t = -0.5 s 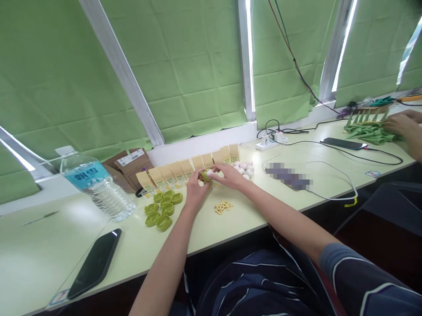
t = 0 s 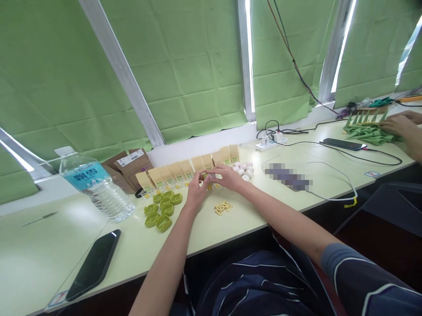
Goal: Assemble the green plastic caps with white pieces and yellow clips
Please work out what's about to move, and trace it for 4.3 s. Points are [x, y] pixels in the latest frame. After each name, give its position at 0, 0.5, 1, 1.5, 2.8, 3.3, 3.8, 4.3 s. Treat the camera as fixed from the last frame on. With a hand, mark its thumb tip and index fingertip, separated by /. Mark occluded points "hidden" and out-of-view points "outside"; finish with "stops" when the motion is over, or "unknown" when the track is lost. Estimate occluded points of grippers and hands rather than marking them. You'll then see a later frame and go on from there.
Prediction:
white round piece: [209, 176] [210, 177] [213, 173] [216, 169] [220, 173] [221, 173] [219, 176] [218, 176]
right hand: [210, 178]/[205, 173] [209, 180]/[206, 176] [212, 173]/[210, 169] [214, 171]/[211, 167] [212, 176]/[212, 173] [213, 175]/[216, 175] [212, 179]/[212, 179] [212, 180]/[213, 180]

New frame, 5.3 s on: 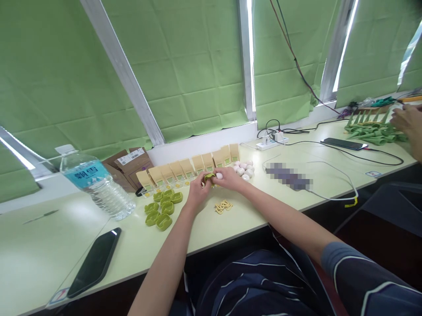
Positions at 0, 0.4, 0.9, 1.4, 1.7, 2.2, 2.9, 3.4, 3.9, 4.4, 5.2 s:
right hand: [212, 178]/[213, 179] [212, 179]/[213, 181] [213, 181]/[214, 180] [213, 178]/[214, 177] [215, 176]/[215, 176] [212, 172]/[212, 168] [214, 166]/[211, 163] [212, 169]/[210, 168] [212, 170]/[209, 168] [211, 171]/[209, 170] [210, 176]/[212, 171]

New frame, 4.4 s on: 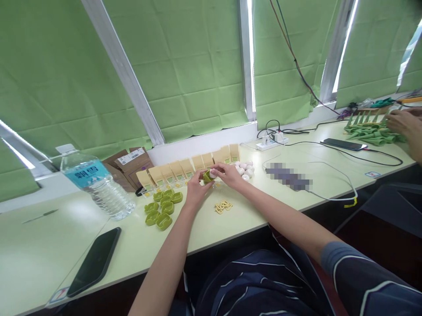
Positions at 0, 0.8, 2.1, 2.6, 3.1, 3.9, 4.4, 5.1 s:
left hand: [213, 182]/[208, 171] [212, 181]/[208, 171] [211, 182]/[208, 171] [207, 176]/[208, 170] stops
right hand: [211, 171]/[210, 169] [211, 176]/[212, 171] [211, 179]/[210, 171] [210, 176]/[210, 170] [210, 177]/[206, 171] stops

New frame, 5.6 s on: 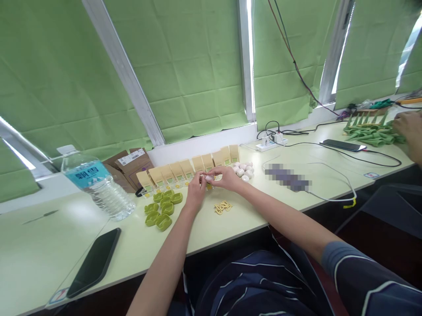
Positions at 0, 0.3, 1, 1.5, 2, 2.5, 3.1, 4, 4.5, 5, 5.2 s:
left hand: [205, 177]/[207, 175] [205, 177]/[207, 175] [205, 176]/[207, 174] [211, 181]/[209, 170] [211, 182]/[208, 171] [211, 183]/[209, 173] [212, 182]/[209, 173] [211, 183]/[209, 173] [211, 183]/[210, 173] [209, 184]/[209, 172] [207, 184]/[209, 172]
right hand: [209, 181]/[205, 176] [209, 182]/[206, 177] [210, 180]/[206, 176] [211, 175]/[209, 170] [210, 178]/[211, 173] [210, 179]/[209, 176] [213, 174]/[210, 175] [220, 189]/[215, 175] [220, 187]/[211, 171] [217, 182]/[209, 168] [216, 181]/[208, 169]

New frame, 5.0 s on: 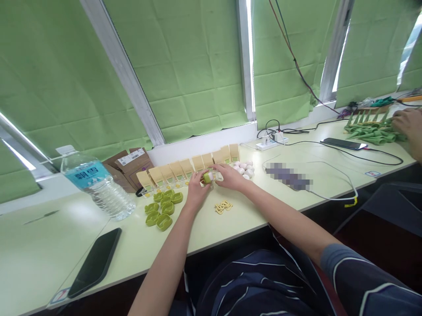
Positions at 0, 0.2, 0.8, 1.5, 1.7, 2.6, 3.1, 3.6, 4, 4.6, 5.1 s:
right hand: [217, 181]/[209, 168] [216, 180]/[208, 168] [212, 178]/[207, 168] [211, 177]/[207, 169] [211, 177]/[207, 170] [211, 176]/[208, 166] [212, 174]/[213, 168] [213, 179]/[208, 168] stops

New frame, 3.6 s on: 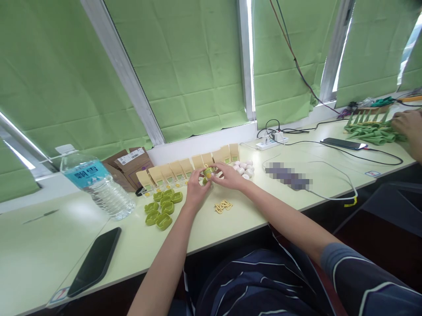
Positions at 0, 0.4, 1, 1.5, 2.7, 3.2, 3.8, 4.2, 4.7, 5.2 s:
left hand: [210, 180]/[207, 170] [212, 182]/[208, 171] [212, 181]/[209, 170] [212, 180]/[209, 170] [211, 182]/[208, 174] [211, 182]/[208, 174] [210, 183]/[207, 172] [204, 178]/[202, 172] [201, 179]/[203, 174] [184, 187]/[185, 181]
right hand: [213, 178]/[208, 168] [214, 180]/[209, 169] [216, 179]/[211, 168] [213, 180]/[210, 169] [219, 182]/[215, 173] [220, 183]/[215, 175] [219, 183]/[214, 173] [214, 180]/[210, 181] [215, 211]/[217, 205] [214, 208]/[219, 203]

